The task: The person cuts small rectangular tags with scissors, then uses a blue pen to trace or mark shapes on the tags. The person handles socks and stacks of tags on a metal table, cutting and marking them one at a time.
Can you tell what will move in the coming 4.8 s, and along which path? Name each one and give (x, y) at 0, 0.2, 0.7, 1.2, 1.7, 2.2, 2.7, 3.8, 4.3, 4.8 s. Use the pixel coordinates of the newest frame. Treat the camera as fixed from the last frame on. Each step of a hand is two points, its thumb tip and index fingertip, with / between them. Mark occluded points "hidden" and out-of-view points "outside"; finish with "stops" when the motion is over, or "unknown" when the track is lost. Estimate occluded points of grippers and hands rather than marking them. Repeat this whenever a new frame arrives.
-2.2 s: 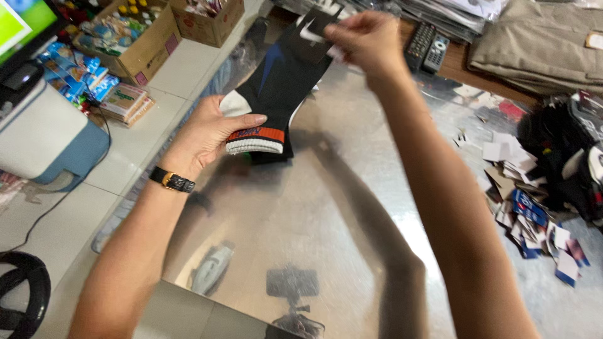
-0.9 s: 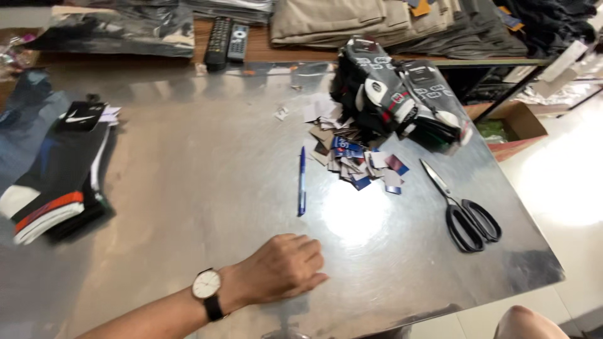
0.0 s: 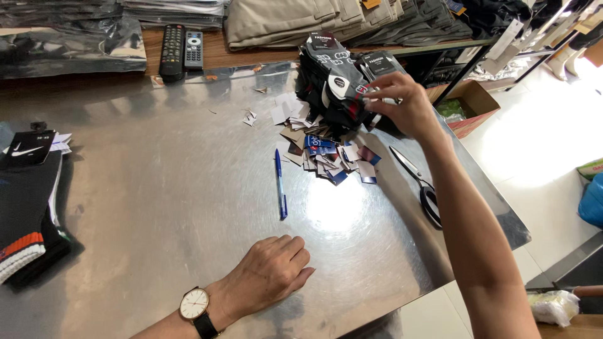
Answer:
grey patterned Fashion socks: (337, 71) (344, 52) (250, 149) (167, 242) stops
small blue card tag with white lettering: hidden hidden hidden hidden hidden hidden hidden (299, 179) (270, 216) (266, 215)
left hand: (310, 274)/(300, 267) (307, 274)/(296, 268) outside (233, 321)/(233, 310) (215, 238)/(193, 184) (268, 229)/(254, 183) (262, 231)/(251, 188) (262, 232)/(251, 189) (252, 215)/(271, 220) (253, 221)/(258, 215)
right hand: (368, 106)/(365, 96) (384, 53)/(382, 47) (282, 64)/(283, 62) (297, 202)/(295, 185) (319, 162)/(325, 141) (300, 151)/(300, 133) (325, 153)/(324, 137) (318, 148)/(314, 147) (273, 223)/(270, 217) (273, 214)/(268, 207)

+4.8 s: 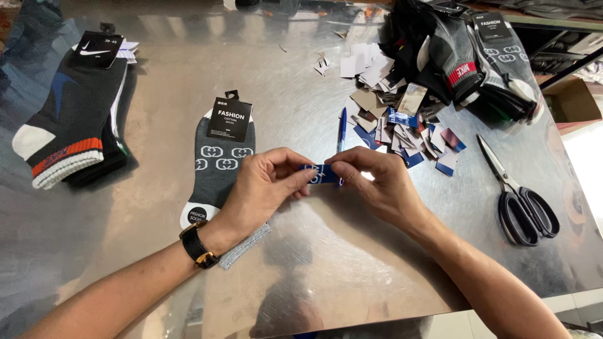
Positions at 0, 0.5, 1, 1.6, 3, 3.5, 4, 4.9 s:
small blue card tag with white lettering: (322, 174) (311, 177) (297, 157) (322, 179) (322, 182) (325, 174) (322, 181) (321, 188)
blue ballpoint pen: (342, 141) (364, 129) (372, 134) stops
left hand: (311, 177)/(316, 172) (306, 179)/(312, 166) (302, 164)/(309, 165) (317, 192)/(323, 193) (320, 192)/(326, 180) (317, 184)/(321, 167) (321, 190)/(328, 172) (317, 185)/(321, 180)
right hand: (333, 175)/(328, 166) (326, 190)/(322, 174) (378, 185)/(373, 161) (337, 184)/(331, 153) (336, 186)/(332, 174) (338, 187)/(339, 177) (340, 188)/(334, 174) (329, 198)/(330, 196)

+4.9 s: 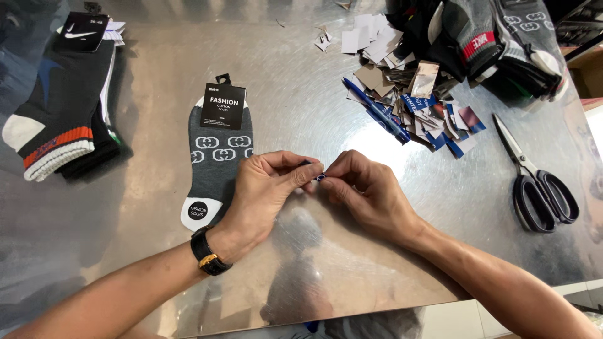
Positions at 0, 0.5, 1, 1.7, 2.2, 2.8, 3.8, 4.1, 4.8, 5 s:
small blue card tag with white lettering: (318, 175) (316, 162) (306, 153) (297, 139) (281, 121) (282, 123) (283, 132) (284, 133) (298, 157) (299, 155)
black-handled scissors: (533, 177) (533, 177) (528, 183) (526, 192) (309, 161) (302, 159) (323, 164) (330, 164) (351, 136) (362, 129)
left hand: (313, 172)/(318, 167) (313, 168)/(320, 159) (304, 162)/(312, 145) (295, 146)/(301, 135) (275, 129)/(280, 116) (277, 131)/(282, 120) (279, 136)/(285, 120) (279, 139)/(285, 122) (292, 159)/(290, 150) (295, 159)/(297, 149)
right hand: (326, 185)/(328, 183) (521, 207)/(538, 191) (537, 215)/(563, 203) (494, 223)/(505, 183) (308, 184)/(289, 161) (293, 181)/(294, 167) (317, 178)/(316, 182) (323, 182)/(327, 182) (313, 172)/(325, 144) (322, 157)/(335, 136)

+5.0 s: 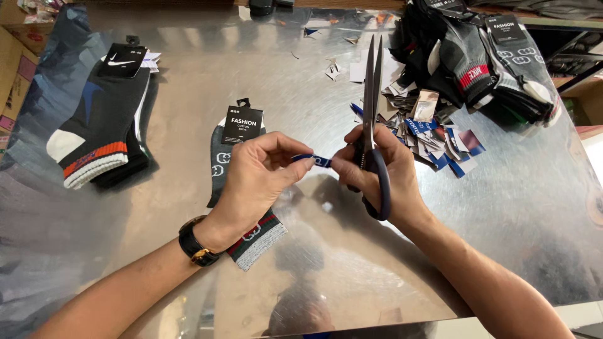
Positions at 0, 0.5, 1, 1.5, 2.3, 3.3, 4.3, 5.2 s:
small blue card tag with white lettering: (314, 160) (329, 158) (305, 133) (305, 134) (305, 135) (302, 134) (302, 135) (309, 133)
black-handled scissors: (371, 137) (372, 133) (342, 165) (341, 169) (341, 174) (337, 176) (339, 176) (340, 170)
left hand: (310, 163)/(312, 154) (320, 172)/(320, 154) (299, 143)/(308, 132) (299, 145)/(309, 131) (300, 143)/(301, 134) (297, 141)/(295, 135) (298, 142)/(298, 133) (300, 146)/(309, 134)
right hand: (335, 162)/(346, 144) (336, 163)/(348, 140) (340, 187)/(327, 174) (332, 190)/(334, 183) (328, 199)/(329, 174) (328, 201)/(331, 188) (333, 201)/(336, 197) (337, 193)/(321, 179)

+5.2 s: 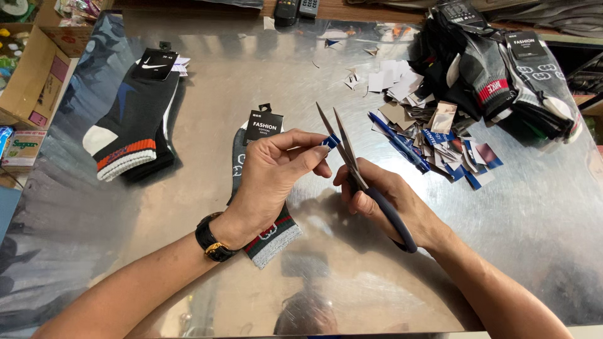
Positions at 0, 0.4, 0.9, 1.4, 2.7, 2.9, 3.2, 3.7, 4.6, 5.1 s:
black-handled scissors: (358, 179) (360, 180) (361, 180) (362, 180) (365, 179) (365, 179) (365, 179) (366, 179) (368, 179) (579, 207)
left hand: (320, 155)/(329, 143) (321, 156)/(330, 146) (322, 158)/(332, 150) (322, 158)/(332, 152) (317, 150)/(312, 134) (317, 150)/(311, 134) (316, 148)/(309, 134) (315, 146)/(305, 135) (312, 143)/(302, 134) (308, 137)/(317, 128)
right hand: (356, 201)/(338, 187) (354, 197)/(343, 192) (356, 199)/(348, 195) (360, 200)/(351, 197) (365, 199)/(357, 199) (365, 200)/(357, 201) (365, 200)/(358, 202) (366, 200)/(360, 201) (365, 201)/(364, 202) (544, 228)/(560, 202)

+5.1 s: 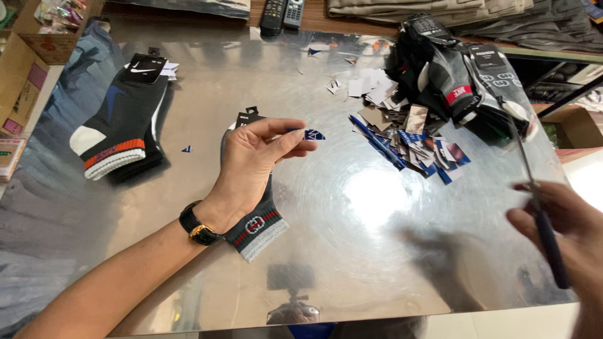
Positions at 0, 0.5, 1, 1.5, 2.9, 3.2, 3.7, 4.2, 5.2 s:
small blue card tag with white lettering: (313, 136) (324, 168) (325, 183) (326, 187) (325, 197) stops
blue ballpoint pen: (377, 142) (377, 142) (377, 142) (377, 142) (383, 156) (380, 168) (388, 175) (381, 187) (383, 185)
black-handled scissors: (537, 202) (531, 219) (536, 217) stops
left hand: (295, 137)/(303, 128) (312, 174)/(318, 159) (316, 189)/(320, 170) (324, 201)/(320, 174) (313, 235)/(325, 204) (314, 236)/(325, 200) stops
right hand: (506, 220)/(519, 197) (539, 227)/(555, 204) (336, 194)/(330, 183) (341, 192)/(338, 195) (384, 163)/(374, 166) (393, 172)/(375, 168) (380, 172)/(372, 180) (347, 188)/(356, 186) (349, 180)/(360, 180)

